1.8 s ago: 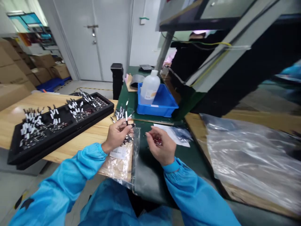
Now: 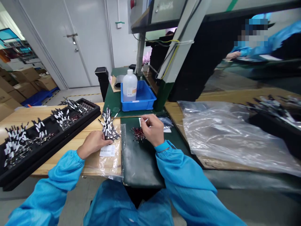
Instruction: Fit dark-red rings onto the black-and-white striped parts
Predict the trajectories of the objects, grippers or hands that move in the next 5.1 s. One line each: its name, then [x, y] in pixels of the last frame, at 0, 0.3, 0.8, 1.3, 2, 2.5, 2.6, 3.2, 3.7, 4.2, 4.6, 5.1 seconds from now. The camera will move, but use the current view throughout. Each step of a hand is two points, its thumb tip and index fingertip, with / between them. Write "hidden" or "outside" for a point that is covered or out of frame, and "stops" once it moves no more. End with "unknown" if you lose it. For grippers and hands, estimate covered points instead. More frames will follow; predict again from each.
black-and-white striped part: hidden hidden hidden [106, 124] [116, 124] [116, 123] [117, 124] [118, 124] stops
small dark-red ring: hidden hidden hidden hidden [139, 122] [125, 128] [125, 130] [125, 132] stops
left hand: [112, 141]/[103, 144] [112, 142]/[105, 143] [110, 143]/[102, 144] [108, 127]/[103, 131] [121, 127]/[117, 126] [123, 129]/[118, 128] [123, 129]/[119, 128] [123, 129]/[119, 128] [124, 130]/[121, 130] [125, 131]/[121, 131] stops
right hand: [143, 119]/[141, 119] [143, 123]/[140, 124] [141, 132]/[141, 132] [143, 125]/[143, 128] [141, 120]/[142, 122] [127, 130]/[124, 128] [127, 131]/[125, 125] [127, 131]/[128, 120] [128, 132]/[128, 119] [128, 132]/[128, 120] [128, 132]/[128, 120] [128, 133]/[126, 122]

